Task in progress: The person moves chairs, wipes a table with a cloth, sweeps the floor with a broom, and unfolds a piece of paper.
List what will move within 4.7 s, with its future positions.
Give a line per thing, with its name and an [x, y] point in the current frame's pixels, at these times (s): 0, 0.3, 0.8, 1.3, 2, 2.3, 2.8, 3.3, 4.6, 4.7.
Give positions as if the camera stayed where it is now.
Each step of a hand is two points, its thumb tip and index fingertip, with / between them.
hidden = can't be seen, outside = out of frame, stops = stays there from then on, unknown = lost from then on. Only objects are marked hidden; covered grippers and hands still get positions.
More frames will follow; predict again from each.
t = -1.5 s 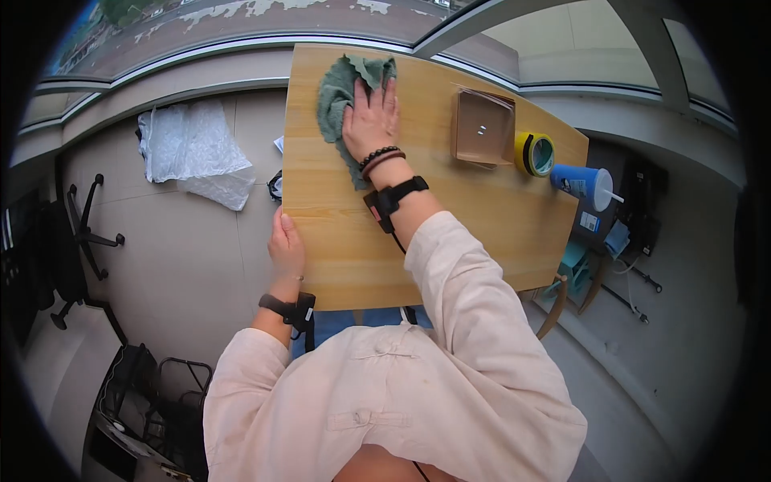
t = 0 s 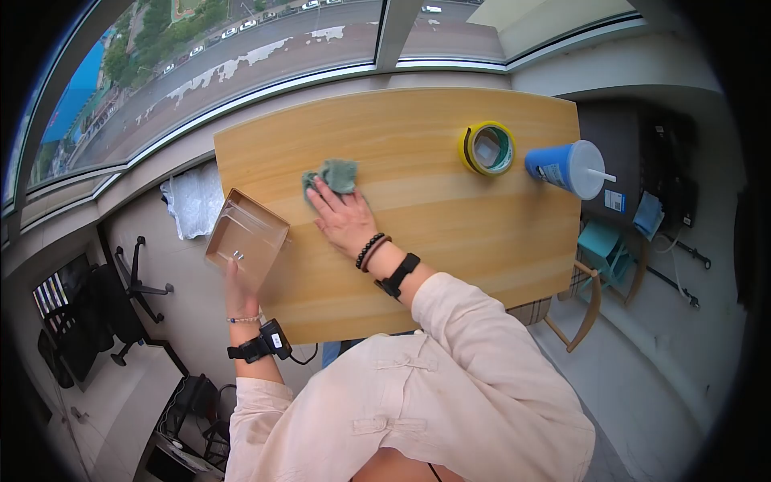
green cleaning cloth: [331, 181] [418, 83] [513, 209] [527, 228] [455, 141] [492, 98] [568, 209] [517, 202] [566, 230] [573, 232]
brown box with clear lid: [247, 239] [242, 238] [321, 154] [325, 147] stops
yellow tape roll: [487, 148] [487, 148] [487, 148] [487, 148] [399, 230] [401, 220] [432, 151] stops
blue cup with lid and straw: [566, 167] [566, 167] [566, 167] [566, 167] [566, 167] [566, 167] [566, 167] [569, 147] [560, 133] [560, 133]
left hand: [234, 260]/[235, 246] [222, 260]/[230, 245] [304, 161]/[294, 150] [423, 185]/[392, 138] [418, 249]/[421, 212] [424, 236]/[422, 200] [491, 184]/[508, 139] [586, 182]/[606, 149] [448, 257]/[456, 228] [387, 287]/[387, 261]
right hand: [319, 219]/[314, 193] [402, 103]/[414, 84] [483, 225]/[500, 213] [501, 237]/[516, 223] [450, 173]/[455, 149] [472, 112]/[479, 94] [545, 211]/[560, 200] [497, 224]/[503, 206] [559, 244]/[568, 229] [561, 243]/[571, 232]

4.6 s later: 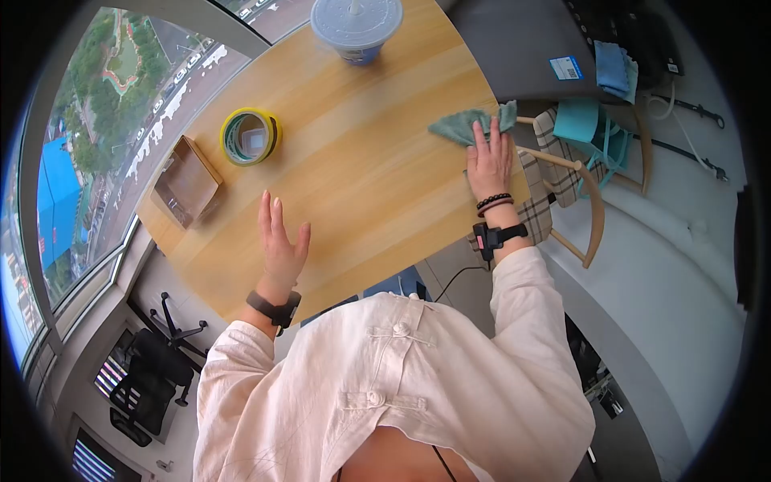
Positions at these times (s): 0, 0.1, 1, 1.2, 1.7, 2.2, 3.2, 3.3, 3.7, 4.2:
green cleaning cloth: [475, 125] [492, 123] [242, 322] [302, 295] [441, 185] [433, 33] [327, 276] [303, 298] [219, 288] [264, 336]
left hand: [303, 225]/[278, 199] [287, 269]/[266, 248] [230, 319]/[240, 306] [231, 321]/[237, 309] [313, 271]/[283, 268] [314, 271]/[281, 271] [348, 293]/[337, 279] [326, 307]/[309, 297] [229, 287]/[210, 281] [263, 334]/[257, 333]
right hand: [474, 146]/[478, 123] [482, 144]/[490, 124] [263, 337]/[251, 332] [317, 311]/[304, 299] [441, 209]/[444, 184] [440, 44]/[444, 23] [344, 274]/[345, 249] [343, 256]/[348, 230] [346, 254]/[348, 227] [350, 253]/[349, 224]

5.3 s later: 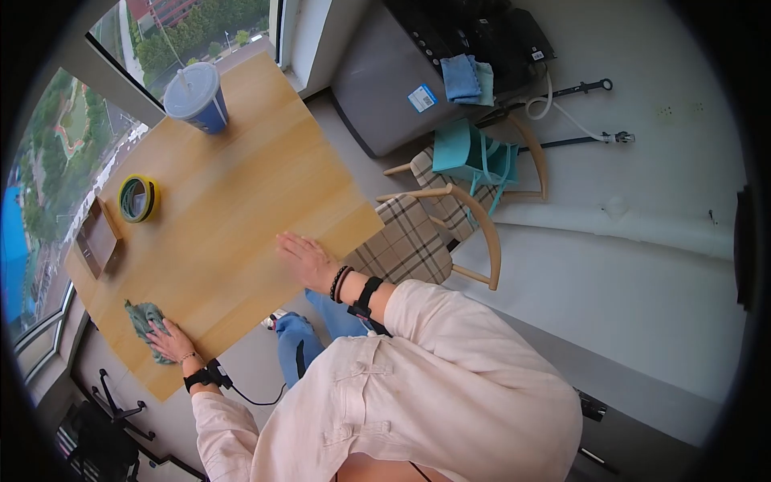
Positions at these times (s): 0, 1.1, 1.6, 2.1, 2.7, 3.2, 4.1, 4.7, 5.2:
green cleaning cloth: [149, 328] [212, 368] [222, 362] [230, 352] [222, 402] [261, 473] outside outside outside
light wooden table: [217, 229] [217, 217] [209, 221] [203, 250] [157, 329] [157, 329] hidden hidden hidden
left hand: [170, 316]/[154, 314] [189, 364]/[200, 350] [197, 360]/[206, 342] [205, 351]/[219, 331] [212, 404]/[219, 395] [267, 481]/[265, 472] outside outside outside
right hand: [294, 266]/[283, 251] [345, 163]/[361, 177] [363, 150]/[375, 166] [382, 139]/[387, 150] [195, 362]/[184, 343] [193, 450]/[188, 446] outside outside outside

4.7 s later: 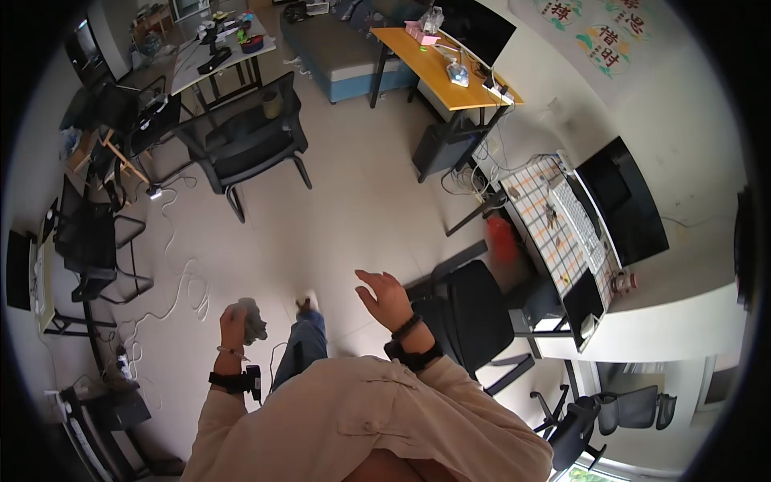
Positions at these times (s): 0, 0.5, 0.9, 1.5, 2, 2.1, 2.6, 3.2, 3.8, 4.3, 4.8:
green cleaning cloth: [251, 321] [351, 120] [353, 68] [307, 26] [292, 2] outside outside outside outside [152, 30] [122, 66]
left hand: [244, 304]/[250, 307] [354, 105]/[356, 106] [351, 47]/[351, 56] [306, 13]/[307, 15] outside outside outside outside [180, 10]/[180, 11] [150, 43]/[150, 45] [143, 50]/[143, 51]
right hand: [362, 289]/[361, 273] [423, 138]/[426, 133] [410, 47]/[410, 44] [357, 12]/[357, 12] outside outside outside outside outside [150, 29]/[149, 31] [118, 61]/[118, 63]

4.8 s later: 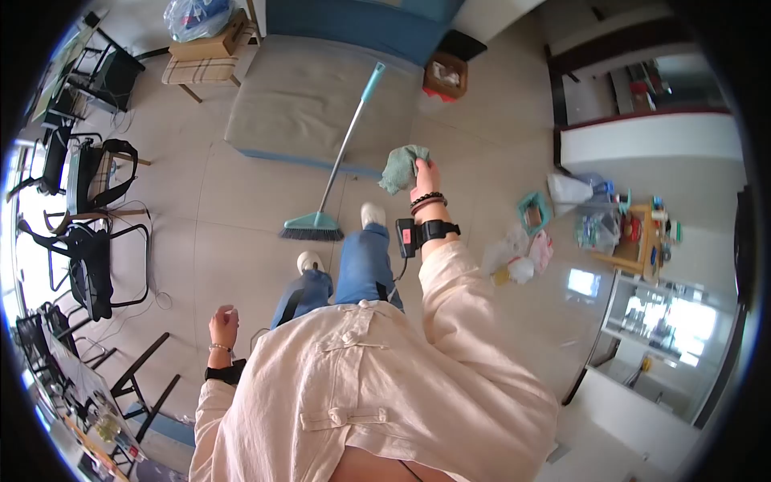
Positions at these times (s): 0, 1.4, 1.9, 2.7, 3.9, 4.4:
green cleaning cloth: [402, 167] [300, 116] hidden hidden hidden hidden
teal broom: [341, 157] [316, 185] [209, 128] [199, 145] [158, 74] [157, 97]
left hand: [232, 312]/[230, 310] [259, 325]/[260, 325] [237, 360]/[241, 360] [152, 280]/[159, 283] [92, 171]/[96, 176] [95, 172]/[101, 178]
right hand: [418, 157]/[418, 154] [347, 175]/[360, 175] [188, 145]/[191, 148] [166, 107]/[163, 104] [125, 49]/[130, 51] [122, 76]/[130, 74]

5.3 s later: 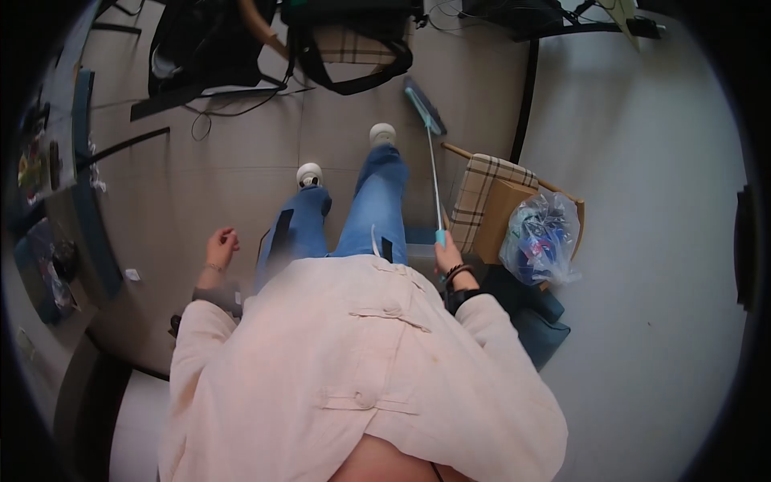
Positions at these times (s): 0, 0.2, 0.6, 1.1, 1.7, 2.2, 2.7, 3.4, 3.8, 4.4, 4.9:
teal broom: [434, 172] [381, 205] [322, 229] [258, 241] [135, 270] [105, 278] [89, 261] [52, 214] [65, 240] [50, 233] [60, 220]
clear plastic wrap scrap: [94, 169] [94, 169] [94, 169] [94, 169] [94, 169] [94, 169] [94, 169] [94, 169] [97, 223] [117, 281] [117, 281]
left hand: [235, 231]/[235, 229] [216, 246]/[217, 244] [234, 299]/[235, 296] [224, 326]/[225, 322] [198, 348]/[200, 346] [167, 337]/[170, 334] [148, 335]/[150, 332] [113, 332]/[115, 331] [93, 305]/[96, 304] [65, 280]/[69, 278] [78, 265]/[82, 263]
right hand: [436, 244]/[447, 232] [398, 274]/[405, 256] [371, 283]/[373, 265] [276, 283]/[281, 279] [159, 297]/[163, 284] [110, 275]/[113, 271] [98, 270]/[100, 265] [58, 224]/[60, 219] [66, 247]/[67, 235] [41, 240]/[45, 228] [45, 247]/[48, 237]

